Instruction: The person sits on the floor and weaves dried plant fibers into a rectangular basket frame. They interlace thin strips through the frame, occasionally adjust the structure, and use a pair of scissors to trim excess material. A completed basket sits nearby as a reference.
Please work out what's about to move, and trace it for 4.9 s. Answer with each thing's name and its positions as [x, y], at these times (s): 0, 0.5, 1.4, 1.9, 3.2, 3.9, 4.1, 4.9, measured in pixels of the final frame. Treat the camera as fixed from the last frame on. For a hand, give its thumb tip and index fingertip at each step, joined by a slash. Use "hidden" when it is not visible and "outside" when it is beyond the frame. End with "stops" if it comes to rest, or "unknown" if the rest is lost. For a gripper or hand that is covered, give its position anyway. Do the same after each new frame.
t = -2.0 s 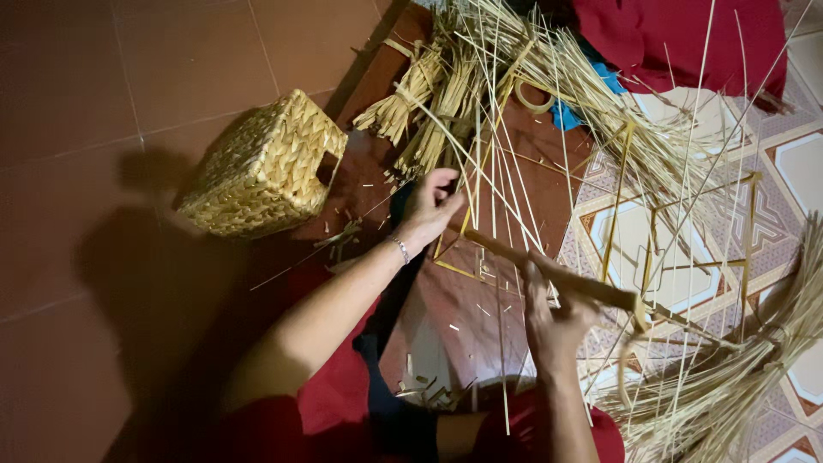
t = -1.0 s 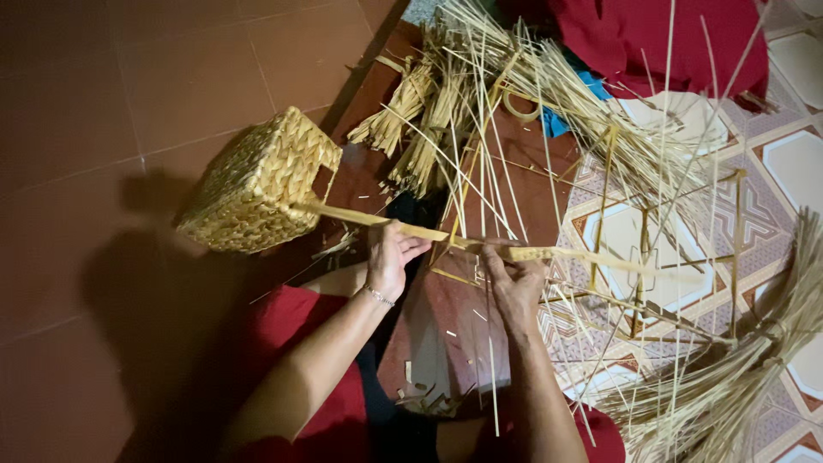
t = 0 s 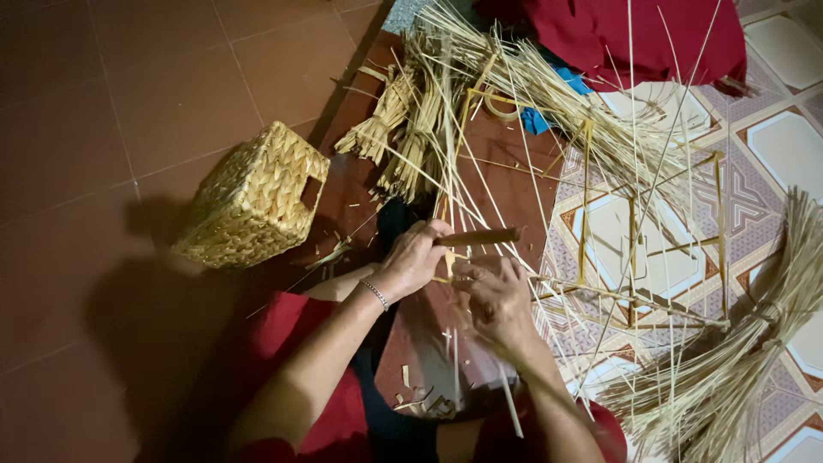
rectangular wire basket frame with thin stakes: [576, 212] [577, 211] [582, 204] [579, 203] [551, 239] [551, 242] [550, 242] [574, 269]
flat dried fiber strip: [469, 239] [452, 241] [492, 248] [497, 268] [496, 270] [481, 264] [482, 267] [490, 314]
left hand: [441, 245]/[444, 231] [439, 240]/[437, 225] [454, 233]/[448, 232] [449, 233]/[444, 232] [444, 236]/[442, 228] [434, 235]/[432, 228] [438, 237]/[436, 228] [436, 264]/[433, 257]
right hand: [470, 292]/[460, 277] [458, 240]/[458, 235] [477, 244]/[483, 242] [479, 263]/[492, 238] [597, 368]/[585, 354] [582, 365]/[576, 350] [582, 368]/[572, 355] [584, 430]/[573, 413]

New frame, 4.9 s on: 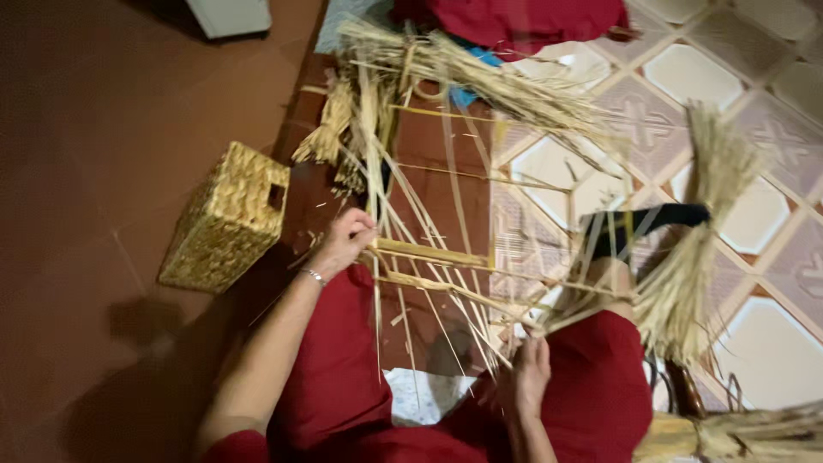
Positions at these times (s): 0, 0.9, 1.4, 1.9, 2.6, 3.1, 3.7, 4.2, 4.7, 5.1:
rectangular wire basket frame with thin stakes: [489, 206] [481, 186] [483, 186] [487, 191] [489, 194] [485, 191] [485, 191] [483, 188] stops
flat dried fiber strip: [431, 264] [423, 249] [418, 240] [424, 213] [388, 191] [392, 208] [404, 257] [431, 264] [442, 257] [398, 240]
left hand: [373, 231]/[369, 226] [372, 248]/[376, 241] [386, 243]/[382, 242] [379, 235]/[375, 229] [376, 223]/[366, 215] [394, 245]/[387, 240] [393, 231]/[387, 236] [392, 241]/[407, 239] [394, 249]/[401, 250] [385, 236]/[386, 230]
right hand: [530, 340]/[520, 330] [459, 272]/[460, 272] [462, 254]/[454, 246] [394, 252]/[397, 237] [400, 238]/[396, 240] [404, 234]/[411, 215] [419, 257]/[422, 258] [435, 258]/[436, 267] [450, 269]/[436, 279] [404, 248]/[400, 233]

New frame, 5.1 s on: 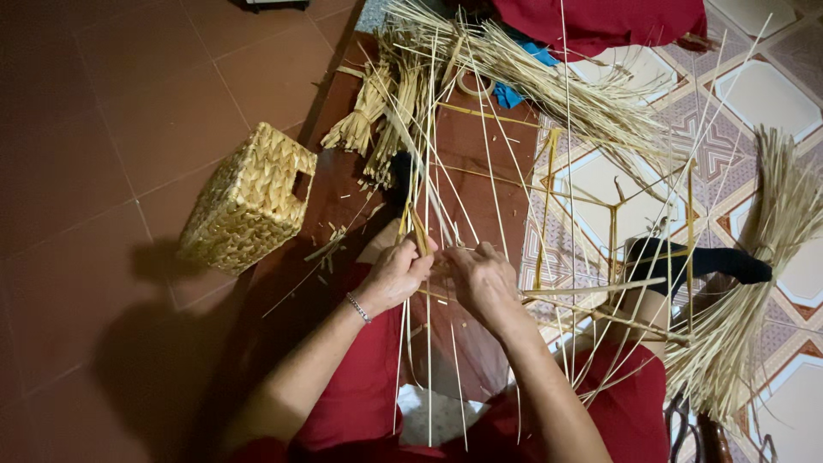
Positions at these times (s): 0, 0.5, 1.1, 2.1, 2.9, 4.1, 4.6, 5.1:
flat dried fiber strip: [444, 261] [437, 261] [455, 275] [471, 288] [460, 257] [482, 267] [484, 297] [492, 288]
left hand: [430, 255]/[431, 248] [432, 251]/[419, 237] [449, 262]/[447, 258] [438, 278]/[461, 271] [443, 261]/[445, 261] [467, 271]/[461, 268] [466, 265]/[465, 249] [468, 290]/[474, 287]
right hand: [450, 271]/[447, 255] [452, 252]/[448, 252] [465, 263]/[471, 252] [505, 317]/[509, 277] [481, 266]/[481, 257] [481, 267]/[488, 254] [498, 299]/[495, 290] [510, 304]/[515, 281]

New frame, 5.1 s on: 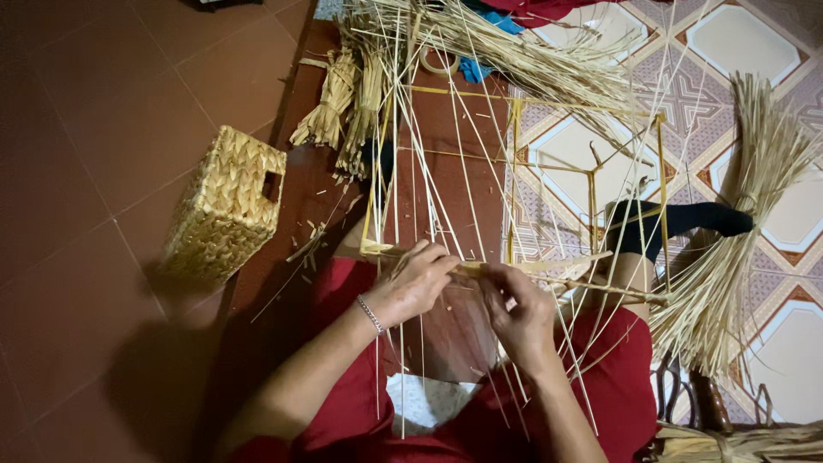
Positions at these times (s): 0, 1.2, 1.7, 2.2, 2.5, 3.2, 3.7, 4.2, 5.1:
rectangular wire basket frame with thin stakes: [512, 190] [510, 194] [515, 189] [466, 173] [551, 187] [551, 187] [551, 187] [551, 187] [503, 169]
flat dried fiber strip: [472, 269] [463, 265] [462, 269] [440, 250] [505, 252] [505, 252] [505, 252] [505, 252] [460, 238]
flat dried fiber strip: hidden hidden hidden hidden hidden hidden [733, 419] [634, 404] [562, 258]
short tied bundle of wide dried fibers: [733, 446] [733, 446] [733, 446] [806, 382] [793, 414] outside [810, 412] outside [705, 408]
left hand: [445, 275]/[450, 271] [454, 262]/[446, 260] [457, 242]/[454, 243] [413, 222]/[401, 193] [463, 235]/[461, 225] [692, 441]/[670, 417] [632, 435]/[639, 430] [520, 380]/[533, 371] [440, 233]/[437, 232]
right hand: [484, 284]/[487, 261] [472, 250]/[480, 250] [475, 258]/[488, 270] [686, 373]/[687, 379] [694, 411]/[713, 437] [717, 431]/[725, 436] [722, 423]/[734, 433] [704, 411]/[719, 397] [479, 222]/[487, 222]

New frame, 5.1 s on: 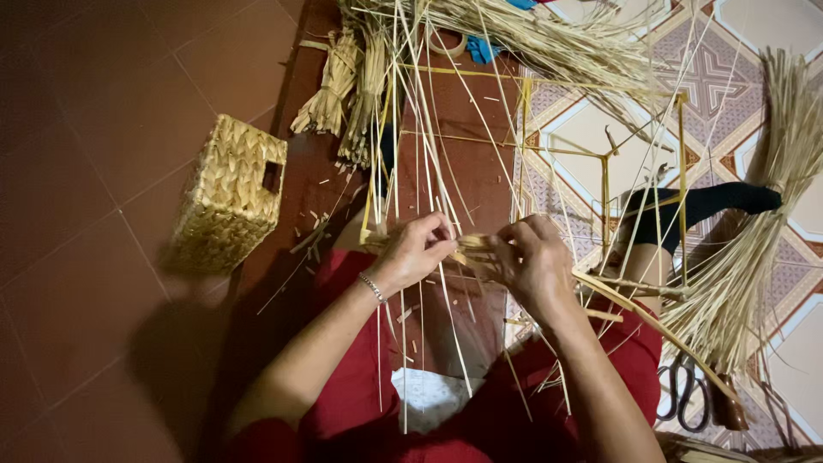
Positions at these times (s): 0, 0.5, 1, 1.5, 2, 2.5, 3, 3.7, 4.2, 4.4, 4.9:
flat dried fiber strip: [473, 251] [466, 255] [464, 258] [465, 260] [473, 260] [482, 258] [465, 232] [485, 252] [476, 260] stops
flat dried fiber strip: [585, 279] [601, 288] [623, 289] [622, 295] [603, 299] [611, 304] [611, 303] [614, 307] [600, 318] [597, 326] [608, 306]
left hand: [452, 246]/[448, 245] [452, 252]/[451, 251] [458, 237]/[452, 238] [453, 238]/[447, 220] [451, 240]/[469, 231] [459, 269]/[470, 250] [459, 242]/[462, 240] [480, 254]/[473, 248] [470, 234]/[460, 240] [473, 229]/[469, 229] [478, 231]/[470, 236]
right hand: [493, 237]/[502, 237] [470, 250]/[486, 249] [477, 250]/[479, 252] [464, 240]/[463, 219] [490, 232]/[487, 220] [513, 252]/[523, 246] [492, 231]/[491, 208] [495, 235]/[496, 223] [501, 256]/[516, 268] [503, 262]/[515, 276] [514, 281]/[516, 268]

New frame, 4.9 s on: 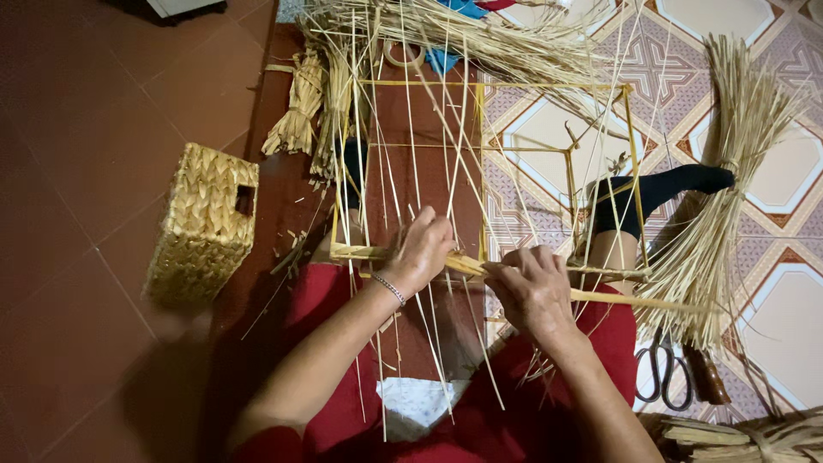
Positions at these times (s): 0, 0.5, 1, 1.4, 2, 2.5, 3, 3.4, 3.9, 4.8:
flat dried fiber strip: [579, 295] [570, 267] [557, 175] [554, 165] [554, 191] [553, 182] [563, 239] [552, 290] [550, 284] [466, 164]
left hand: [452, 235]/[444, 240] [455, 270]/[463, 246] [455, 249]/[455, 250] [455, 244]/[455, 226] [454, 246]/[459, 244] [465, 246]/[459, 248] [471, 242]/[461, 244] [471, 244]/[480, 237] [476, 279]/[486, 264] [463, 248]/[464, 249]
right hand: [487, 279]/[488, 266] [509, 253]/[517, 252] [481, 235]/[486, 223] [491, 241]/[484, 238] [485, 253]/[477, 246] [489, 249]/[513, 241] [488, 284]/[514, 295] [576, 299]/[603, 314] [531, 284]/[532, 271] [485, 237]/[485, 237]

